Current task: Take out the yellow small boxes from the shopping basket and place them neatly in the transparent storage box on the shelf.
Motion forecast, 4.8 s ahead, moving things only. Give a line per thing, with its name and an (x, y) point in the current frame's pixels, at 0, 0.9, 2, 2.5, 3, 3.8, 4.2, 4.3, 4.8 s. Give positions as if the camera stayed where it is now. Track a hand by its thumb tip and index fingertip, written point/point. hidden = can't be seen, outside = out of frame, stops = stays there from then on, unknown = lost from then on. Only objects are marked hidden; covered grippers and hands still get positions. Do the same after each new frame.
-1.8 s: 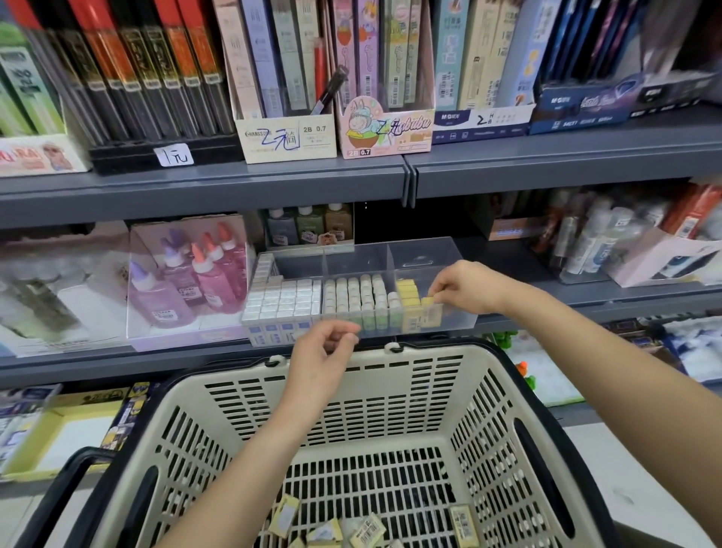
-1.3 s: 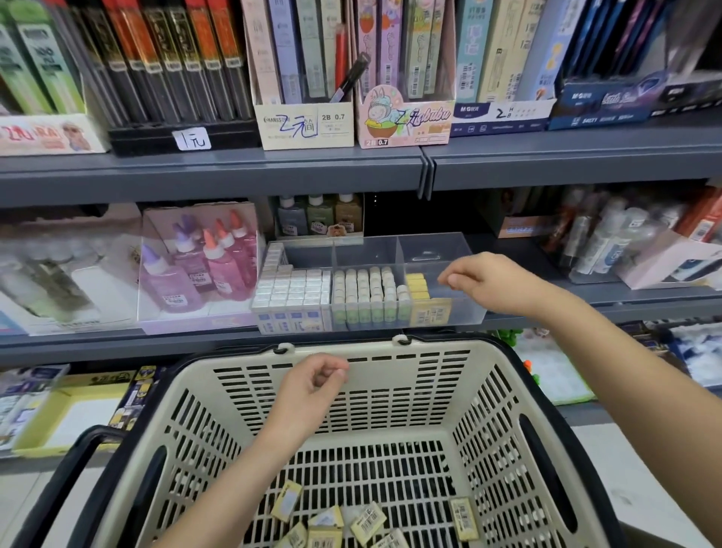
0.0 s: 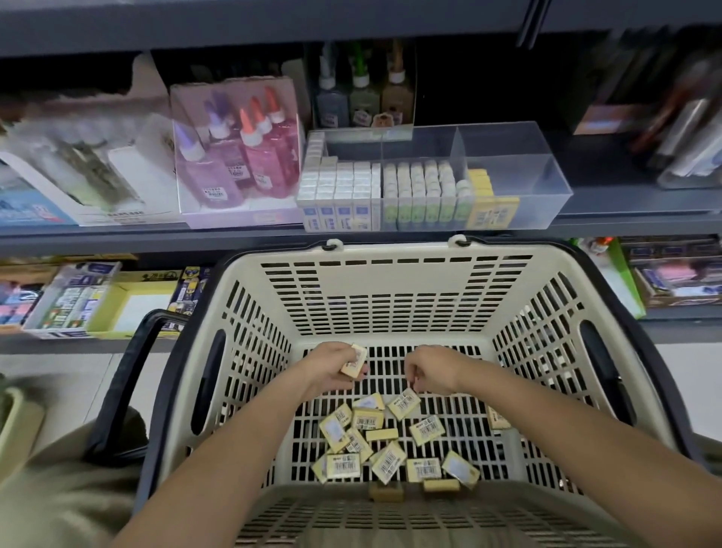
small yellow box: (354, 362) (374, 363) (388, 368) (380, 362) (375, 345) (431, 212) (433, 202) (438, 197) (460, 192)
small yellow box: (404, 403) (387, 369) (398, 373) (391, 368) (387, 348) (429, 225) (432, 217) (438, 213) (450, 228)
small yellow box: (426, 429) (426, 429) (408, 384) (401, 379) (399, 357) (443, 237) (446, 232) (454, 227) (477, 215)
small yellow box: (498, 417) (498, 417) (498, 417) (494, 428) (434, 368) (516, 171) (504, 195) (505, 193) hidden
left hand: (355, 357)/(363, 357) (391, 381)/(392, 369) (411, 386)/(405, 373) (405, 379)/(399, 363) (403, 350)/(402, 344) (445, 241)/(439, 225) (452, 230)/(444, 217) (459, 226)/(450, 213) (463, 212)/(464, 205)
right hand: (414, 388)/(406, 379) (402, 374)/(404, 372) (458, 383)/(463, 383) (486, 417)/(488, 408) (432, 357)/(429, 354) (517, 171)/(511, 167) (508, 185)/(494, 190) (508, 179)/(496, 184) (494, 189)/(495, 190)

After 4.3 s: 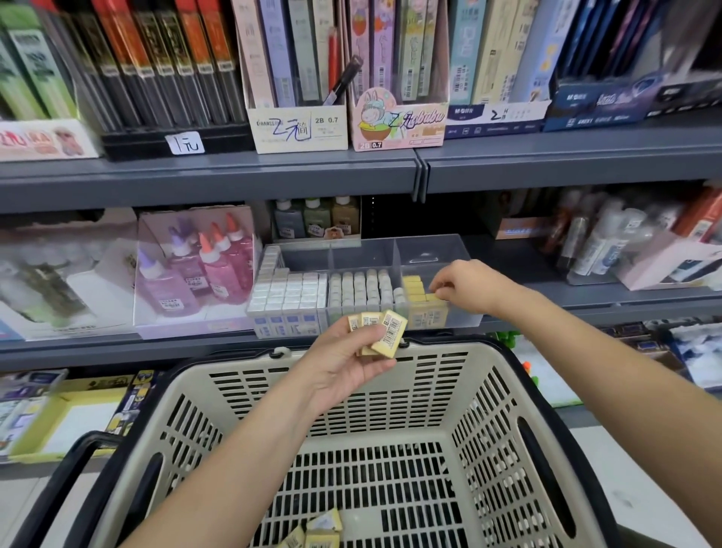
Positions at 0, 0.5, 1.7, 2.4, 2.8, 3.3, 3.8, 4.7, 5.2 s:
small yellow box: (354, 324) (373, 317) (371, 315) (373, 306) (391, 305) (440, 262) (432, 279) hidden hidden
small yellow box: (370, 325) (383, 336) (398, 323) (432, 286) hidden hidden hidden hidden hidden
small yellow box: (389, 333) (409, 322) hidden hidden hidden hidden hidden hidden hidden
left hand: (388, 337)/(385, 321) (394, 322)/(398, 312) (394, 310)/(394, 305) (377, 310)/(377, 293) (392, 310)/(396, 294) (361, 318)/(363, 309) (344, 342)/(349, 333) outside/(300, 520) outside/(307, 531)
right hand: (437, 285)/(430, 288) (418, 301)/(418, 303) (404, 300)/(399, 299) (436, 276)/(432, 281) (406, 273)/(402, 276) (449, 255)/(448, 254) (434, 274)/(436, 275) outside/(316, 515) outside/(328, 516)

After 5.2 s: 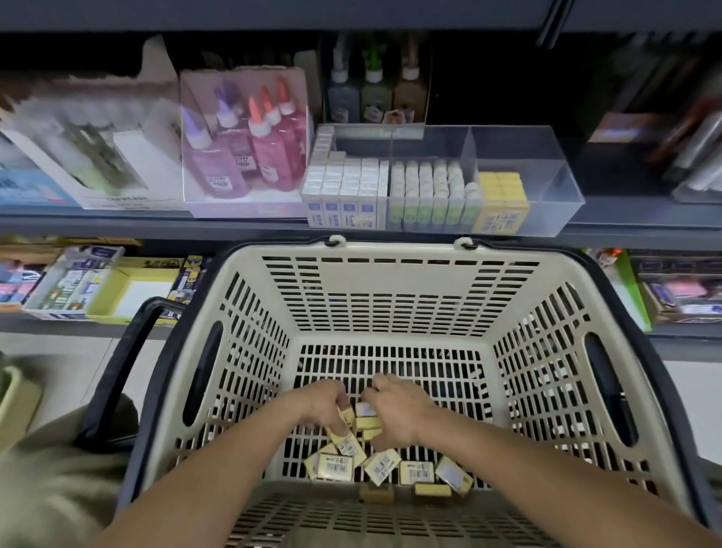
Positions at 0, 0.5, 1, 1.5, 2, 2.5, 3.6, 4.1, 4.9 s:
small yellow box: (368, 423) (371, 409) (408, 312) (438, 296) (476, 272) (545, 193) (549, 201) (547, 206) (545, 215)
small yellow box: (371, 434) (371, 419) (399, 324) (414, 309) (431, 273) (446, 254) (454, 254) (521, 186) (537, 199)
small yellow box: (338, 431) (341, 397) stops
small yellow box: (346, 415) (365, 383) (391, 338) (396, 320) (429, 305) (432, 269) (430, 268) (460, 254) (438, 268)
small yellow box: hidden hidden hidden (405, 313) (437, 293) (441, 258) (445, 257) (479, 233) (465, 246)
left hand: (347, 432)/(347, 407) (355, 361)/(342, 343) (403, 291)/(419, 294) (428, 293)/(441, 296) (462, 277)/(455, 268) (454, 231)/(458, 236) (449, 243)/(467, 239) (503, 197)/(501, 197) (490, 239)/(477, 231)
right hand: (370, 443)/(366, 398) (367, 423)/(374, 403) (398, 328)/(397, 303) (447, 287)/(436, 276) (482, 264)/(475, 260) (547, 183)/(534, 186) (539, 209)/(536, 200) (529, 193)/(513, 162) (540, 193)/(531, 194)

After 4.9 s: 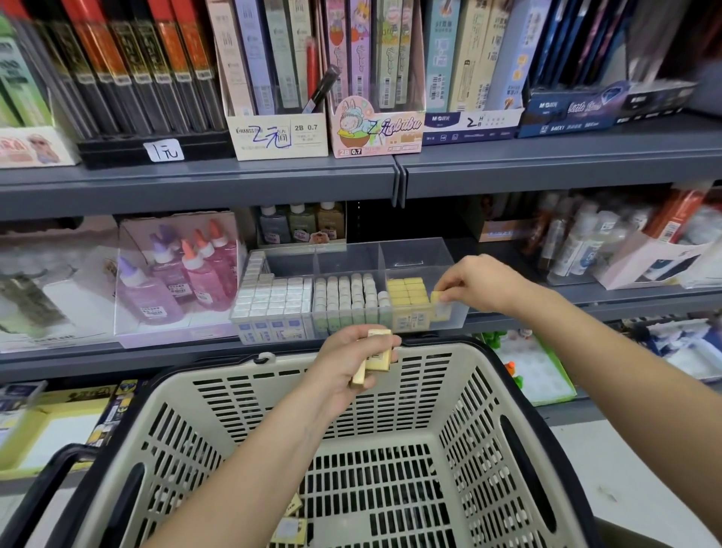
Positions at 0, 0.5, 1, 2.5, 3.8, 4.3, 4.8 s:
small yellow box: (359, 374) (366, 371) (376, 358) (409, 303) hidden hidden hidden
small yellow box: (379, 350) (389, 342) (442, 275) hidden hidden hidden hidden
left hand: (397, 343)/(389, 334) (391, 342)/(393, 324) (388, 309)/(395, 332) (404, 312)/(407, 307) (323, 428)/(329, 429) (303, 535)/(301, 479) outside/(297, 521)
right hand: (438, 294)/(433, 294) (416, 285)/(406, 284) (445, 271)/(443, 266) (429, 289)/(409, 280) (406, 307)/(397, 300) outside outside

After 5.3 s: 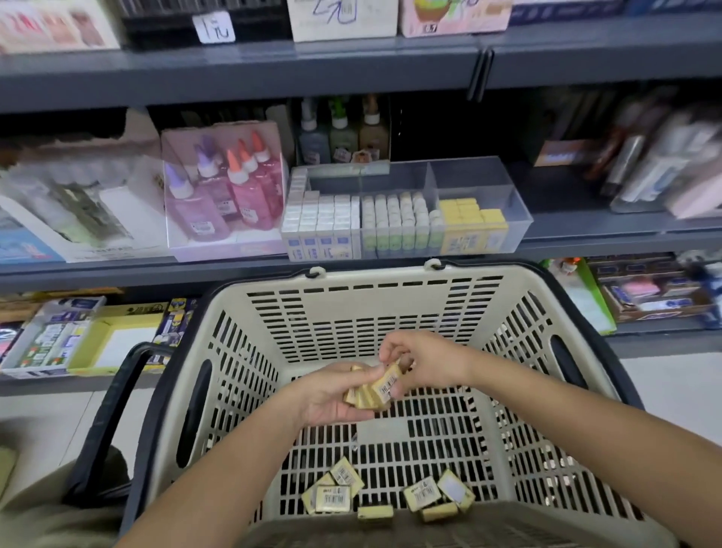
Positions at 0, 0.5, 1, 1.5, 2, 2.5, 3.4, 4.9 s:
small yellow box: (363, 395) (417, 283) (419, 234) (416, 239) (436, 226) (429, 221) (409, 233) hidden
small yellow box: (354, 392) (402, 282) (403, 235) (401, 239) (423, 234) (414, 230) (395, 241) (377, 209)
small yellow box: (389, 383) (443, 297) (493, 199) (492, 209) hidden hidden hidden hidden
small yellow box: (375, 392) (424, 301) (426, 253) (428, 255) (458, 251) (469, 233) (489, 203) hidden
left hand: (389, 372)/(393, 379) (437, 292)/(432, 279) (437, 246)/(427, 233) (435, 248)/(425, 235) (464, 246)/(452, 229) (450, 238)/(434, 222) (430, 244)/(422, 235) (394, 209)/(394, 203)
right hand: (390, 399)/(381, 369) (451, 292)/(444, 278) (503, 198)/(497, 191) (497, 190)/(482, 200) (443, 222)/(454, 235) (485, 218)/(478, 208) (503, 196)/(487, 202) (461, 183)/(441, 185)

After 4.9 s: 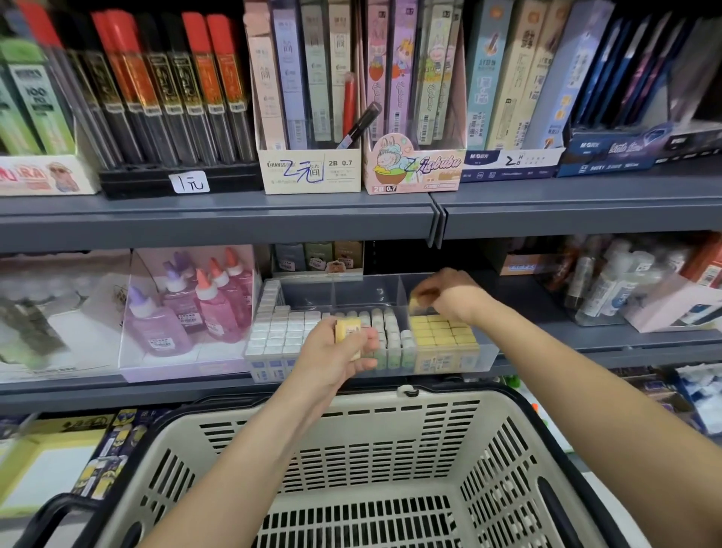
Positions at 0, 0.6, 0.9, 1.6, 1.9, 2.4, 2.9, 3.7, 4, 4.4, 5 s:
small yellow box: (347, 332) (386, 338) (430, 280) (416, 304) (415, 312) stops
left hand: (365, 331)/(364, 325) (394, 334)/(393, 321) (350, 329)/(354, 315) (339, 356)/(332, 325) (357, 468)/(361, 442) outside outside/(313, 544) outside/(342, 547) outside outside outside
right hand: (433, 297)/(413, 297) (393, 324)/(384, 321) (441, 271)/(435, 269) (422, 290)/(410, 293) (406, 368)/(393, 356) outside outside outside outside outside outside

